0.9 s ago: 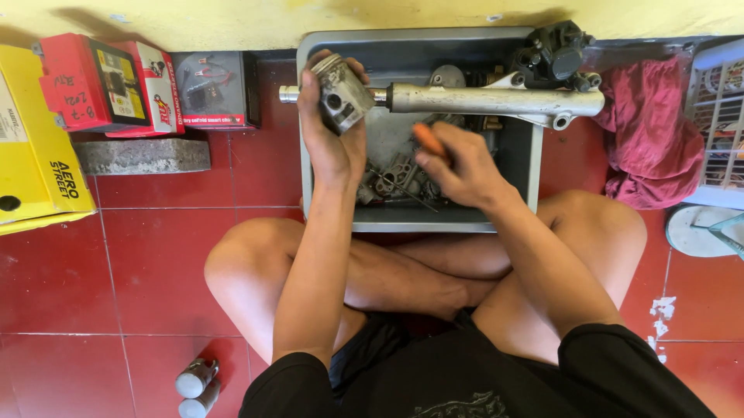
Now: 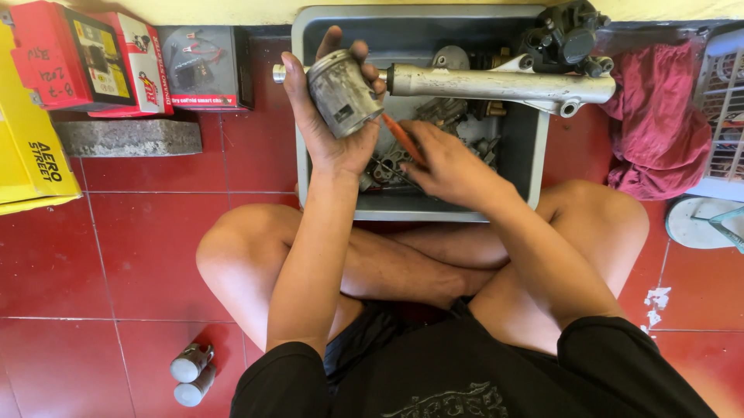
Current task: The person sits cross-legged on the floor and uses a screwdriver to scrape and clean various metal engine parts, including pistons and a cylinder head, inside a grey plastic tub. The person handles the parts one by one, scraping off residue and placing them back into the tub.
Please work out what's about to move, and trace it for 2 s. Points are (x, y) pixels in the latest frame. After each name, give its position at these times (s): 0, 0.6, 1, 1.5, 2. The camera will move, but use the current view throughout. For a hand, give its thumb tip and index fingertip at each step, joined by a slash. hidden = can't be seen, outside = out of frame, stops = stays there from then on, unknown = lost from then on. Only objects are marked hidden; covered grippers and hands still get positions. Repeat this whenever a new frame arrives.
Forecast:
worn metal piston: (344, 93) (364, 114) (367, 120) (368, 122) (374, 125)
small orange-handled brush: (405, 140) (417, 125) (413, 138) (406, 164) (406, 164)
grey metal scraping tool: hidden hidden hidden (513, 64) (467, 210)
left hand: (282, 64)/(334, 32) (302, 65)/(369, 48) (310, 70)/(357, 77) (310, 70)/(355, 80) (310, 77)/(360, 89)
right hand: (410, 169)/(400, 123) (396, 165)/(393, 151) (392, 171)/(401, 159) (513, 115)/(520, 83) (410, 169)/(413, 166)

